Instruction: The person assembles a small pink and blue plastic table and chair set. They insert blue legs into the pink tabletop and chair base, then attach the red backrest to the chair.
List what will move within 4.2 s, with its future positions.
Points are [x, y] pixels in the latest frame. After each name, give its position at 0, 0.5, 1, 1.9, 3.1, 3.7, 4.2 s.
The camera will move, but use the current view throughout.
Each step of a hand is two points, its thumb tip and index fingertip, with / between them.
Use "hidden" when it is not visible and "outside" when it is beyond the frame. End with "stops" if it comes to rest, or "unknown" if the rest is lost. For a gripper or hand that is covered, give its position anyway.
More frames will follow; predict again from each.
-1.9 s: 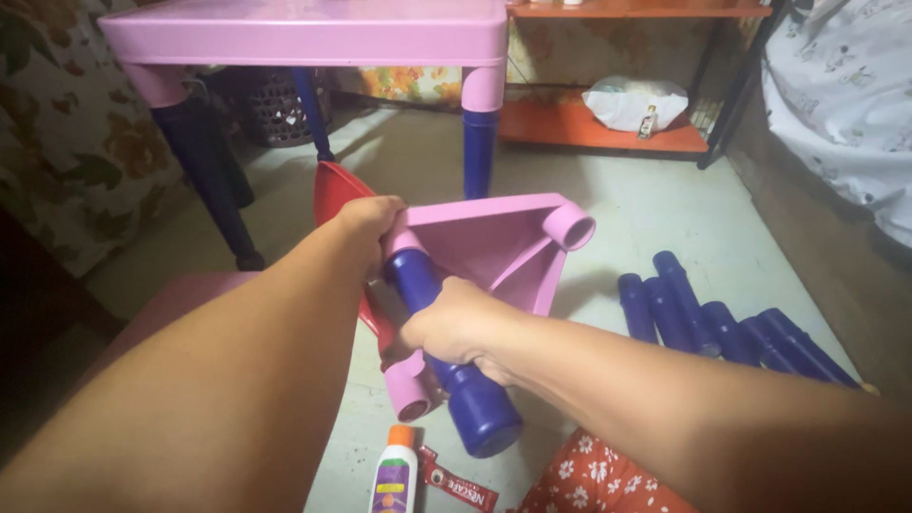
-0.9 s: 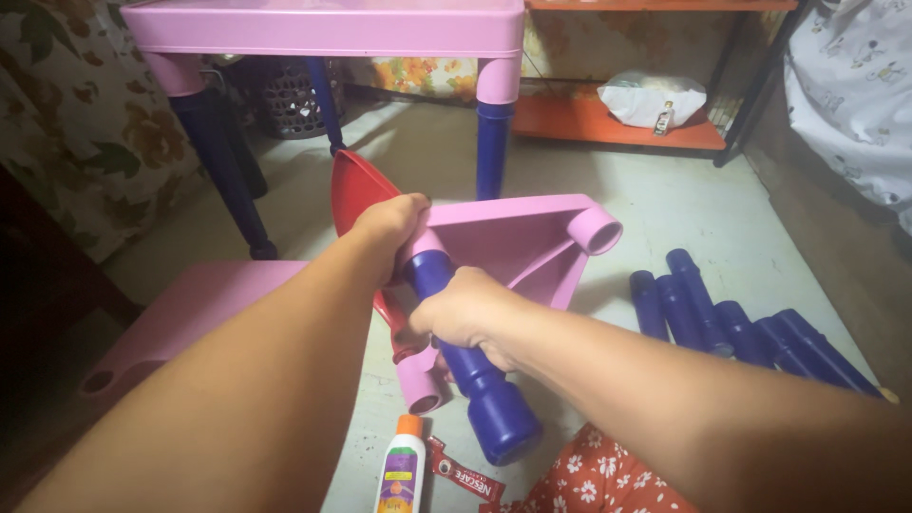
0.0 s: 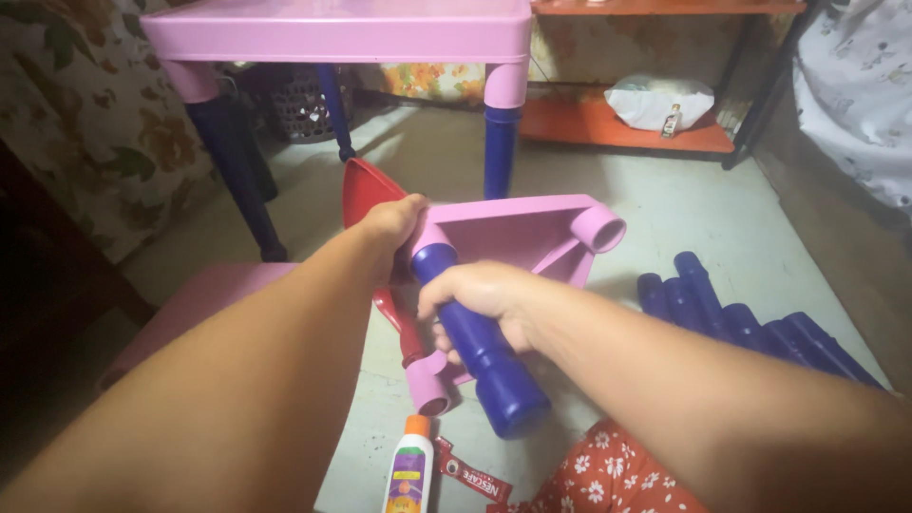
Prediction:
pink chair seat with red backrest: [492, 251] [482, 234] [487, 229] [488, 249] [478, 266] [464, 267] [472, 258]
blue plastic chair leg: [477, 339] [468, 318] [460, 314] [451, 341] [413, 315] [399, 326] [412, 301]
blue plastic chair leg: [653, 299] [653, 299] [653, 299] [653, 299] [653, 299] [645, 320] [675, 246]
left hand: [423, 200]/[431, 227] [402, 172]/[414, 196] [406, 171]/[425, 190] [419, 194]/[428, 220] [422, 197]/[406, 219] [403, 192]/[381, 220] [429, 186]/[372, 186]
right hand: [424, 312]/[432, 315] [419, 291]/[435, 288] [413, 290]/[425, 284] [404, 315]/[407, 312] [614, 324]/[618, 333] [645, 350]/[670, 314] [638, 263]/[641, 279]

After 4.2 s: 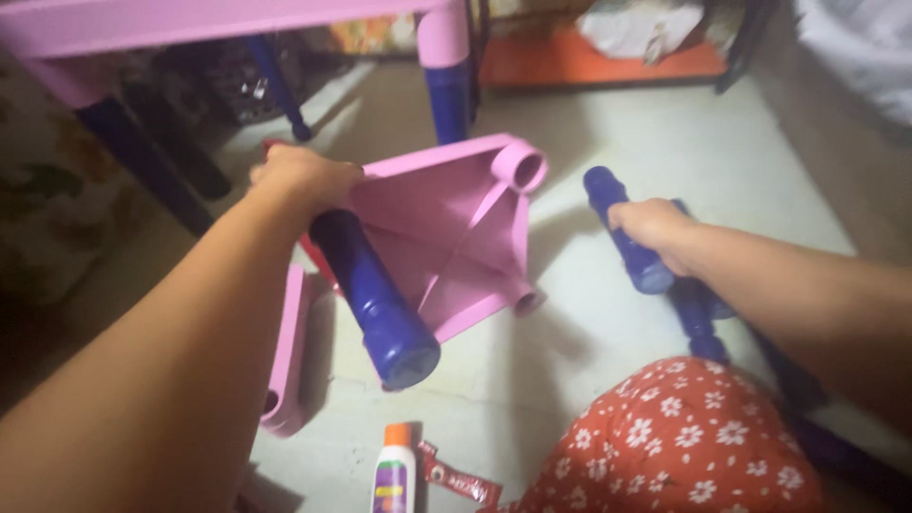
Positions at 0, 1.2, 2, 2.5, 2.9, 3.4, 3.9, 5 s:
pink chair seat with red backrest: [428, 239] [448, 258] [450, 263] [464, 263] [465, 262] [459, 264] [467, 270] [398, 246]
blue plastic chair leg: [368, 296] [373, 359] [380, 373] [418, 383] [421, 387] [410, 396] hidden [386, 424]
blue plastic chair leg: [627, 228] hidden hidden hidden hidden hidden [707, 162] [415, 356]
left hand: [365, 166]/[301, 173] [454, 174]/[447, 166] [459, 178]/[455, 170] [480, 178]/[474, 168] [483, 180]/[478, 172] [485, 183]/[484, 177] [496, 190]/[497, 185] [359, 224]/[341, 202]
right hand: [613, 221]/[618, 237] [578, 252]/[596, 221] [591, 246]/[605, 210] [594, 241]/[596, 211] [583, 252]/[586, 224] [573, 251]/[563, 242] [551, 218]/[548, 232] [384, 256]/[406, 215]

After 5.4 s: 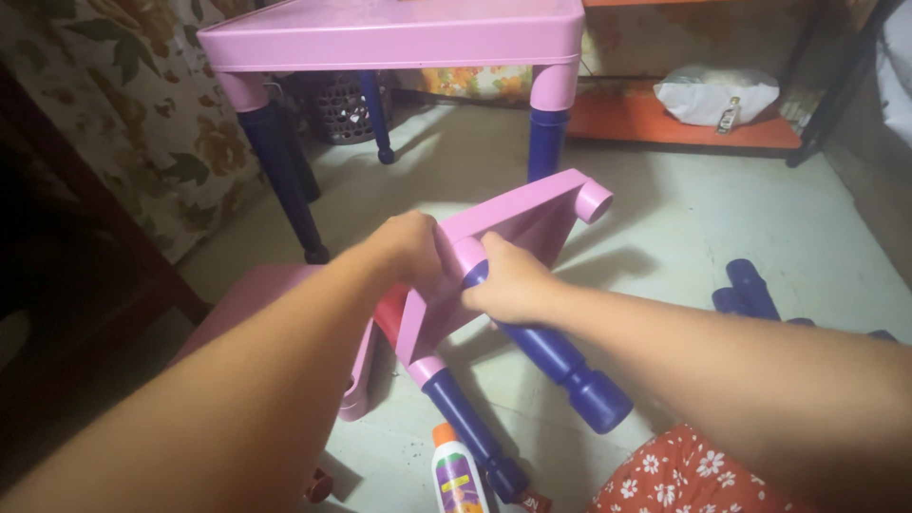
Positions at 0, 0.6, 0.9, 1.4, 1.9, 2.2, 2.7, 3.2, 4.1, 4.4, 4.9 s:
pink chair seat with red backrest: [470, 264] [509, 262] [510, 268] [506, 270] [517, 262] [514, 259] [514, 260] [512, 264] [511, 263] [509, 266] [505, 270]
blue plastic chair leg: [473, 432] [473, 418] [467, 424] [475, 427] [450, 403] [452, 403] [449, 405] [445, 399] [455, 406] stops
blue plastic chair leg: [546, 346] [530, 361] [510, 407] [511, 410] [512, 384] [512, 384] [506, 392] [503, 388] [497, 400] [488, 401] [477, 411]
blue plastic chair leg: [801, 355] [801, 355] [753, 356] [729, 337] [732, 247] [698, 248] [677, 231] [671, 230] [700, 206] [703, 207] [688, 206]
left hand: [429, 282]/[429, 263] [532, 221]/[516, 179] [543, 224]/[515, 188] [527, 220]/[521, 206] [529, 211]/[521, 202] [530, 212]/[524, 204] [544, 208]/[542, 197] [544, 207]/[548, 199] [537, 210]/[533, 197] [537, 212]/[531, 200] [534, 214]/[524, 206]
right hand: [469, 296]/[480, 263] [623, 282]/[624, 287] [741, 357]/[757, 337] [717, 361]/[743, 343] [681, 281]/[690, 262] [661, 288]/[672, 270] [638, 270]/[653, 244] [627, 269]/[627, 249] [730, 283]/[742, 295] [757, 340]/[787, 325] [743, 360]/[772, 332]

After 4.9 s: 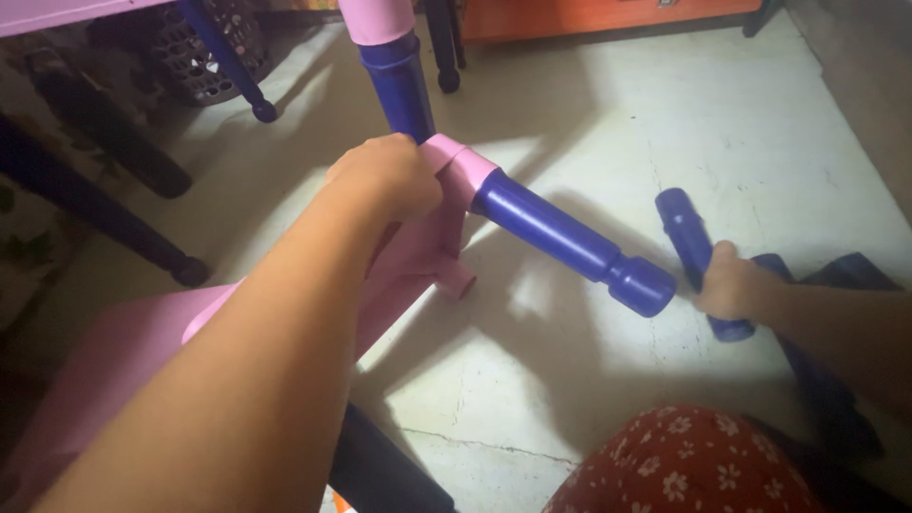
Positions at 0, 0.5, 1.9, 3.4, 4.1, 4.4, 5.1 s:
pink chair seat with red backrest: [396, 274] [399, 271] [282, 331] [269, 346] [326, 307] [325, 312] [322, 323]
blue plastic chair leg: [351, 481] [353, 480] [493, 404] [458, 360] [470, 324] [470, 327] [473, 334]
blue plastic chair leg: [382, 473] [403, 452] outside outside [421, 489] [407, 496] [390, 506]
blue plastic chair leg: [573, 242] [570, 234] [391, 215] [384, 430] [393, 431] [396, 442] [395, 456]
blue plastic chair leg: [703, 264] [667, 246] [126, 270] outside [281, 380] [274, 350] [230, 324]
left hand: [416, 193]/[407, 179] [421, 180]/[425, 164] [212, 286]/[174, 267] [201, 344]/[208, 281] [365, 224]/[353, 184] [349, 234]/[289, 138] [323, 216]/[297, 140]
right hand: [699, 299]/[729, 260] [651, 261]/[648, 274] [438, 167]/[434, 177] [484, 284]/[491, 250] [486, 246]/[492, 206] [499, 227]/[502, 186] [465, 221]/[462, 172]

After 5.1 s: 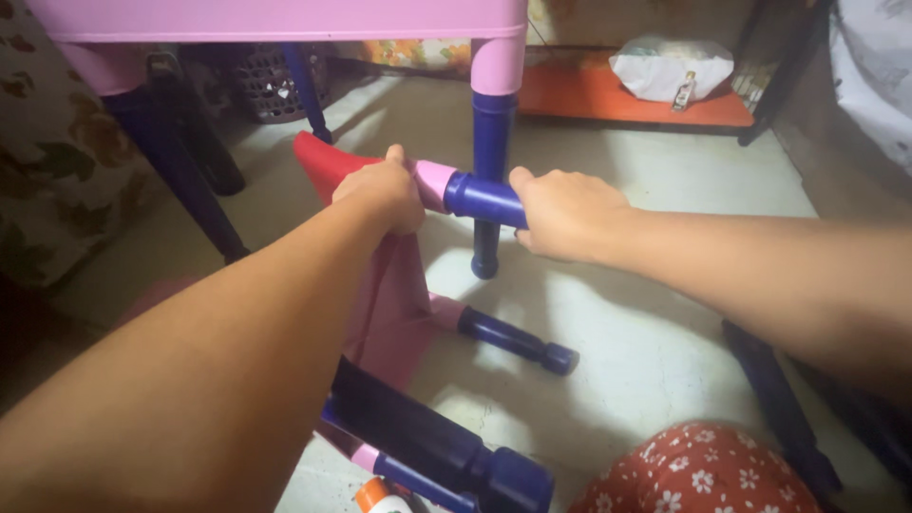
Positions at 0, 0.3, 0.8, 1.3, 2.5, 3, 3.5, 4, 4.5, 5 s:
pink chair seat with red backrest: [385, 313] [392, 317] [390, 319] [393, 314] [333, 323] [369, 305] [370, 303] [395, 274] [402, 268] [420, 279]
blue plastic chair leg: [516, 341] [517, 341] [513, 342] [517, 342] [500, 361] hidden hidden hidden hidden hidden
blue plastic chair leg: [428, 487] [416, 481] [396, 484] [424, 486] [441, 505] [465, 494] [447, 508] [401, 458] [339, 433] [327, 433]
blue plastic chair leg: [435, 442] [440, 444] [424, 447] [439, 440] [436, 410] [484, 387] [537, 411] [587, 373] [534, 407] [521, 427]
blue plastic chair leg: [527, 208] [526, 207] [533, 216] [532, 214] [520, 210] [552, 206] [574, 205] [535, 170] hidden hidden
left hand: [406, 221]/[392, 158] [403, 218]/[387, 164] [405, 218]/[389, 171] [423, 216]/[395, 168] [314, 264]/[311, 277] [313, 332]/[330, 323] [318, 372]/[341, 394] [296, 348]/[327, 362] [294, 326]/[272, 340] [312, 324]/[299, 332]
right hand: [529, 238]/[530, 199] [544, 232]/[531, 199] [526, 246]/[514, 227] [508, 246]/[511, 220] [338, 269]/[369, 273] [320, 272]/[329, 273] [344, 269]/[338, 257] [487, 217]/[452, 197] [506, 258]/[491, 264] [519, 279]/[501, 285]

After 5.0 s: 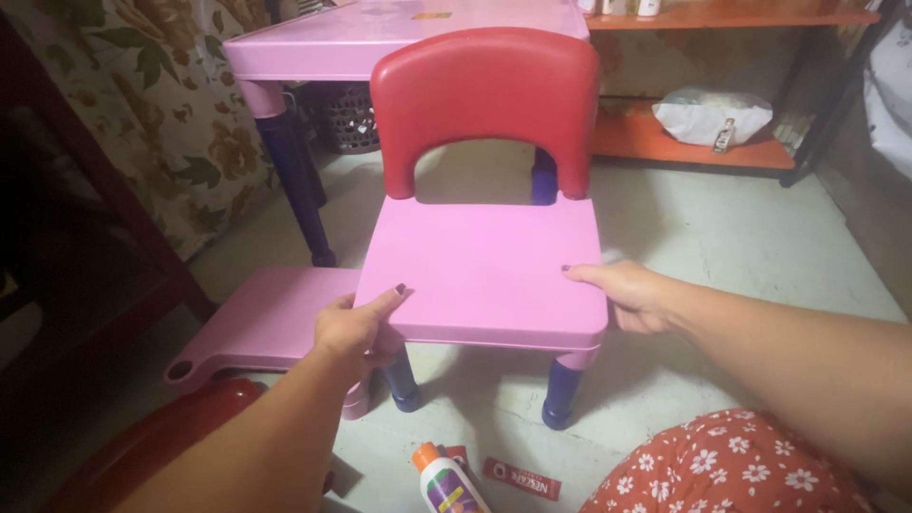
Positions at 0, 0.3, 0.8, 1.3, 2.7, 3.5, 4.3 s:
pink chair seat with red backrest: [484, 264] [487, 263] [502, 282] [514, 286] [512, 296] [482, 287] [587, 231]
blue plastic chair leg: [400, 379] [402, 374] [417, 402] hidden hidden [395, 403] [480, 360]
blue plastic chair leg: [561, 393] [563, 393] [569, 414] [568, 413] [566, 418] [568, 422] [676, 380]
left hand: [400, 287]/[383, 299] [404, 285]/[359, 275] [544, 209]/[524, 194] [595, 179]/[573, 178] [593, 199]/[569, 188] [386, 274]/[363, 288] [469, 222]/[446, 264]
right hand: [567, 270]/[550, 278] [575, 261]/[573, 276] [585, 173]/[611, 138] [574, 133]/[591, 109] [568, 144]/[582, 134] [571, 270]/[568, 281] [699, 216]/[692, 244]

